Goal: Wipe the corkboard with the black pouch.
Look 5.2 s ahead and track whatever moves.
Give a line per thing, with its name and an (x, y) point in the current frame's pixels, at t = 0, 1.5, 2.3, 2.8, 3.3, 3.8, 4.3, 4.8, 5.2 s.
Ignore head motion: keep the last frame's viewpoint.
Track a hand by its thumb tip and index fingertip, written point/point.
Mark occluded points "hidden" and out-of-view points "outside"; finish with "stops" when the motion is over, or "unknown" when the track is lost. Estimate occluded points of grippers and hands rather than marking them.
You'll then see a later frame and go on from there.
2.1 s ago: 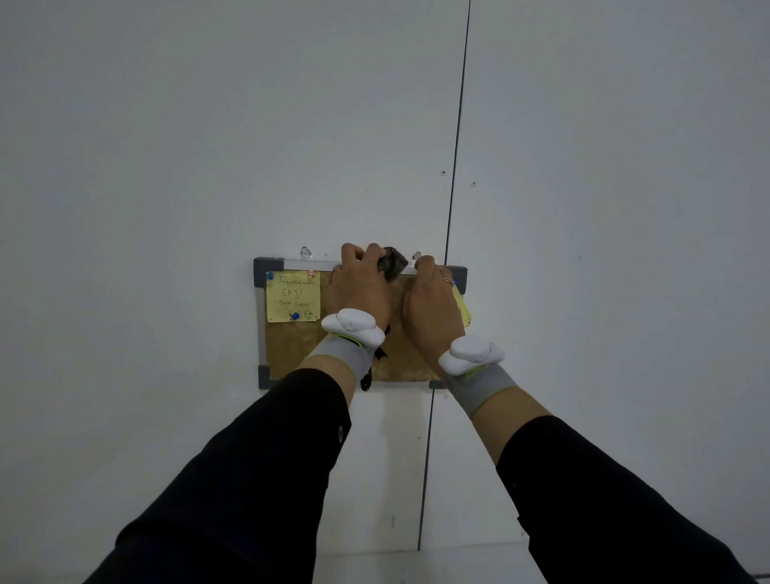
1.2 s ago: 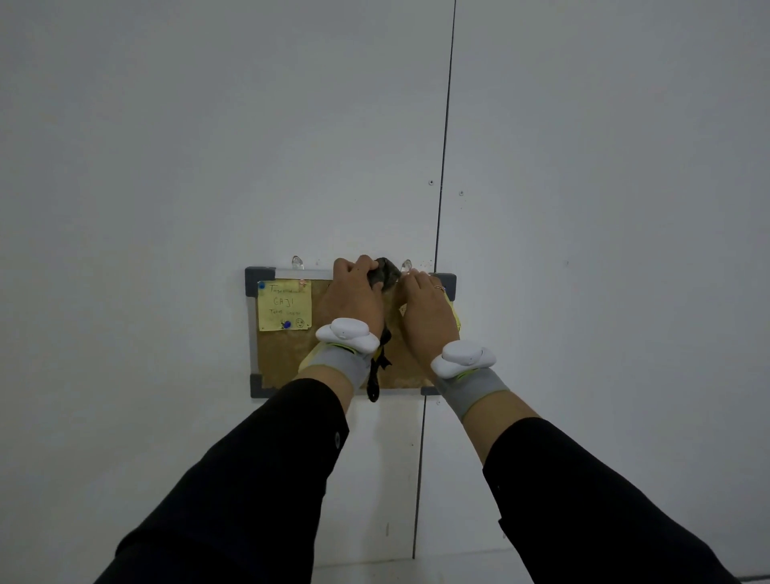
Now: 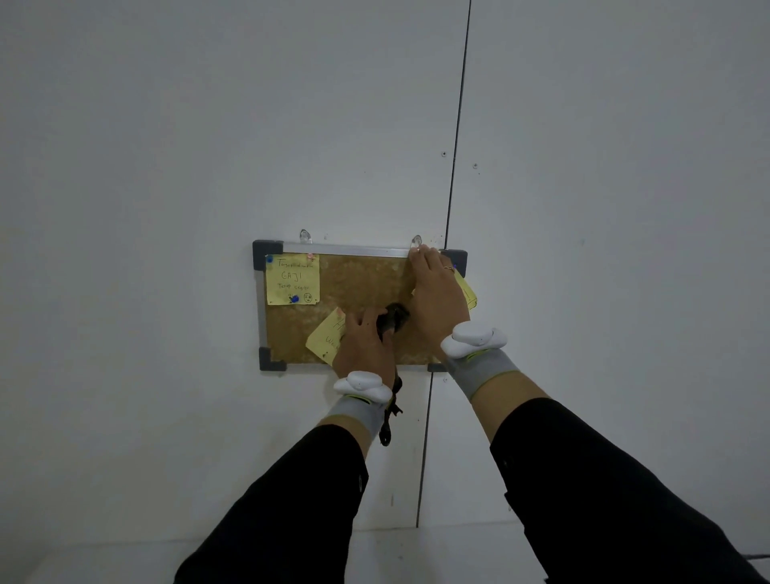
black pouch: (392, 323) (370, 325) (366, 318) (367, 335) (374, 361) (383, 326) (387, 369) (350, 344) (292, 353)
left hand: (385, 326)/(381, 314) (336, 322)/(333, 327) (335, 336)/(329, 336) (337, 342)/(335, 340) (341, 345)/(340, 343) (316, 335)/(311, 330) (330, 348)/(326, 345) (320, 326)/(324, 320) (291, 334)/(282, 317)
right hand: (422, 279)/(416, 244) (385, 340)/(373, 314) (386, 332)/(369, 299) (390, 358)/(373, 327) (393, 375)/(382, 352) (407, 350)/(395, 321) (403, 384)/(396, 361) (352, 338)/(361, 315) (312, 344)/(301, 324)

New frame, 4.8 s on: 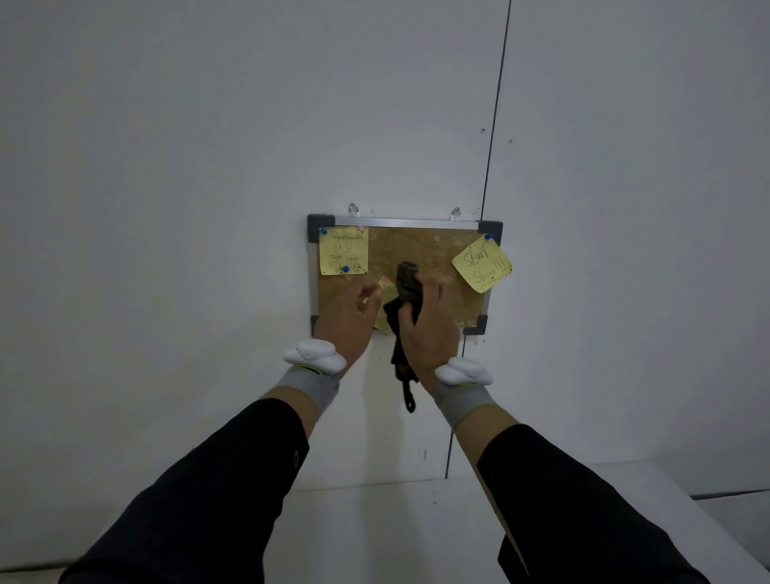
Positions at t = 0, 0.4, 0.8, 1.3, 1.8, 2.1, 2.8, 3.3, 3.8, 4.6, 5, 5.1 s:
black pouch: (403, 307) (350, 317) (331, 329) (366, 320) (379, 328) (378, 348) (354, 325) (343, 326) (333, 329) (320, 354) (301, 379) (302, 376)
yellow "Happy Weekend" sticky note: (384, 299) (393, 300) (390, 301) (404, 296) (406, 296) (408, 296) (404, 297) (403, 297) stops
left hand: (379, 290)/(379, 286) (349, 299)/(338, 285) (333, 303)/(321, 295) (369, 290)/(357, 292) (372, 307)/(369, 312) (370, 325)/(370, 327) (342, 302)/(336, 304) (331, 304)/(321, 306) (319, 305)/(309, 306) (292, 330)/(294, 328) (271, 319)/(298, 336) (280, 327)/(293, 338)
right hand: (406, 301)/(412, 280) (370, 307)/(358, 289) (355, 319)/(359, 308) (397, 317)/(397, 316) (396, 311)/(398, 307) (396, 309)/(397, 308) (394, 314)/(396, 312) (389, 316)/(392, 312) (387, 321)/(390, 318) (346, 342)/(349, 332) (313, 351)/(312, 350) (315, 343)/(313, 345)

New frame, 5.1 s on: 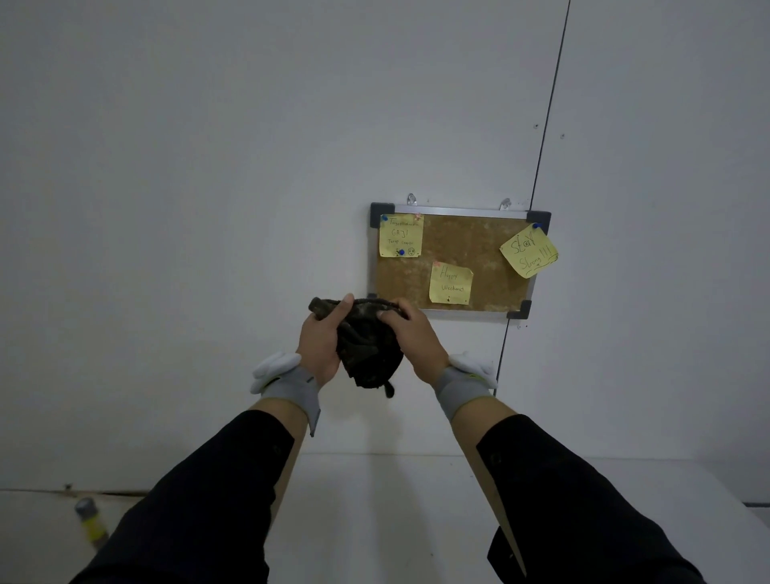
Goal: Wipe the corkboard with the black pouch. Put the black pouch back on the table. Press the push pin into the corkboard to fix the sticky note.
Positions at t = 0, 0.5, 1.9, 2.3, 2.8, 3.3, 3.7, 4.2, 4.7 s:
black pouch: (366, 341) (350, 368) (336, 493) stops
red push pin: hidden hidden hidden outside outside outside outside (481, 548) (491, 427)
left hand: (350, 296)/(358, 308) (317, 329)/(324, 341) (310, 470)/(300, 465) (340, 476)/(338, 476) (437, 556)/(436, 553) outside outside (481, 552)/(484, 552) (486, 424)/(493, 422)
right hand: (378, 313)/(376, 315) (379, 328)/(381, 331) (376, 476)/(380, 468) (427, 489)/(423, 489) (508, 574)/(503, 578) outside outside (492, 558)/(486, 555) (498, 427)/(496, 424)

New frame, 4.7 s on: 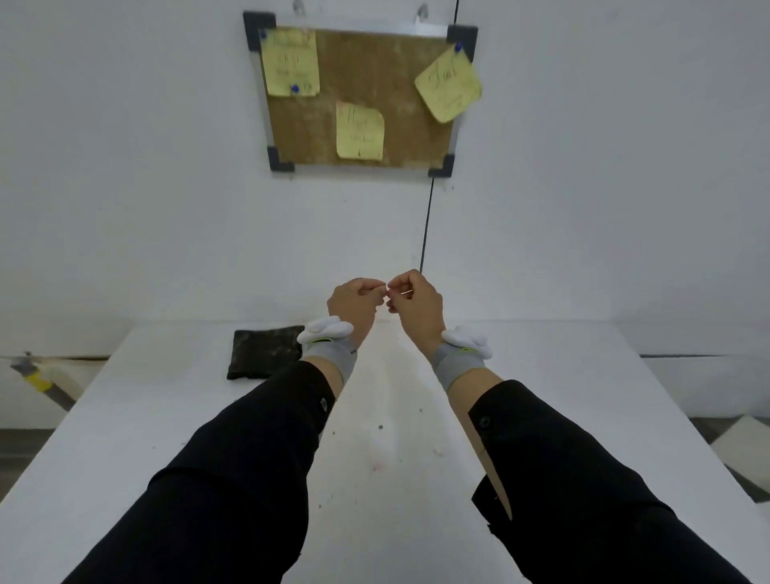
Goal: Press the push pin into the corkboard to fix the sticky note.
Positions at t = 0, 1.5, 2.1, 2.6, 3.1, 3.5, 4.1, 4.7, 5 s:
yellow "Stay Strong" sticky note: (449, 83) (431, 70) (434, 75) (434, 76) (435, 76) (433, 76) (435, 76) (429, 69) (426, 78)
red push pin: (387, 287) (405, 48) (409, 39) (415, 48) (420, 47) (417, 45) (425, 45) (413, 45) hidden
left hand: (383, 283)/(388, 281) (404, 51)/(405, 46) (408, 42)/(410, 40) (410, 50)/(410, 54) (412, 40)/(414, 46) (415, 47)/(415, 43) (418, 40)/(422, 44) (415, 51)/(414, 31) (398, 60)/(410, 31)
right hand: (395, 286)/(393, 283) (447, 96)/(448, 105) (452, 100)/(451, 109) (450, 99)/(451, 108) (450, 99)/(451, 110) (449, 99)/(451, 109) (449, 101)/(452, 111) (444, 53)/(444, 58) (414, 43)/(417, 49)

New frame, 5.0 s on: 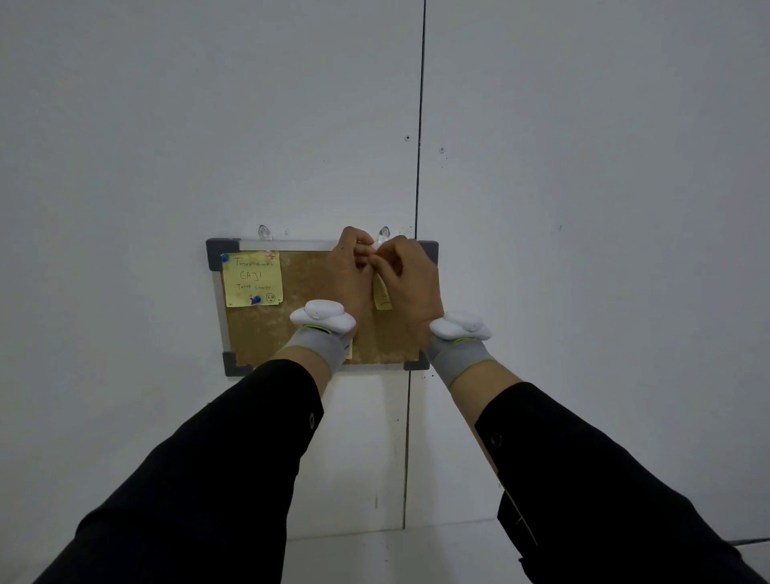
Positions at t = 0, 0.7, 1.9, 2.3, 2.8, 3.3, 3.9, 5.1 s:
yellow "Happy Weekend" sticky note: (349, 349) (349, 349) (349, 349) (349, 349) (349, 349) hidden hidden (325, 332)
white push pin: hidden hidden hidden hidden hidden hidden outside (342, 334)
left hand: (362, 268)/(373, 246) (364, 267)/(372, 244) (365, 334)/(359, 325) (388, 529)/(386, 530) outside outside outside (310, 339)/(290, 345)
right hand: (377, 257)/(381, 261) (383, 254)/(387, 255) (445, 369)/(442, 365) (450, 566)/(447, 573) outside outside outside (345, 335)/(342, 335)

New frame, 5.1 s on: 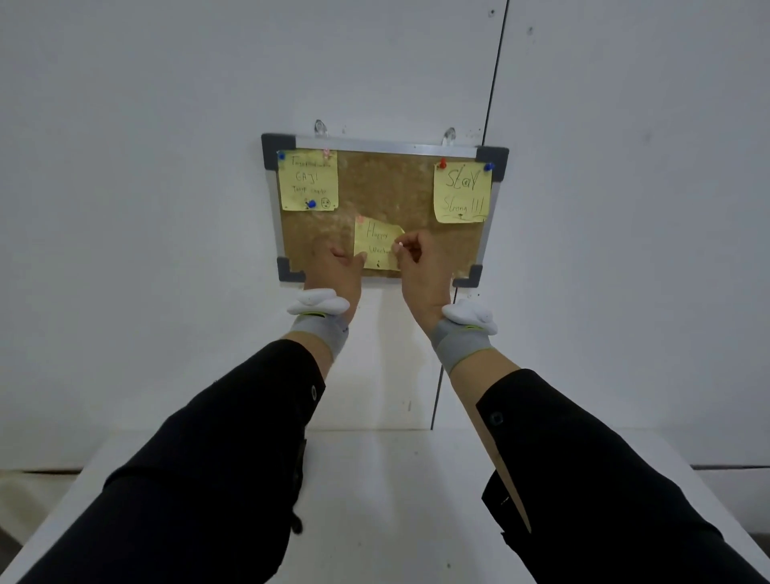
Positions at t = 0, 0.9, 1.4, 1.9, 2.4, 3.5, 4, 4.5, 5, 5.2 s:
white push pin: (399, 244) (403, 220) (399, 221) (401, 221) (406, 230) stops
small translucent push pin: hidden hidden hidden hidden hidden hidden hidden outside (380, 438) (378, 381)
left hand: (362, 250)/(343, 255) (361, 251)/(340, 256) (361, 251)/(339, 256) (362, 253)/(340, 255) (357, 299)/(354, 300) outside outside outside (380, 439)/(380, 436) (379, 380)/(381, 378)
right hand: (400, 247)/(398, 247) (415, 224)/(413, 228) (408, 220)/(410, 227) (410, 222)/(413, 223) (427, 302)/(431, 297) outside outside outside (392, 445)/(385, 446) (392, 388)/(385, 382)

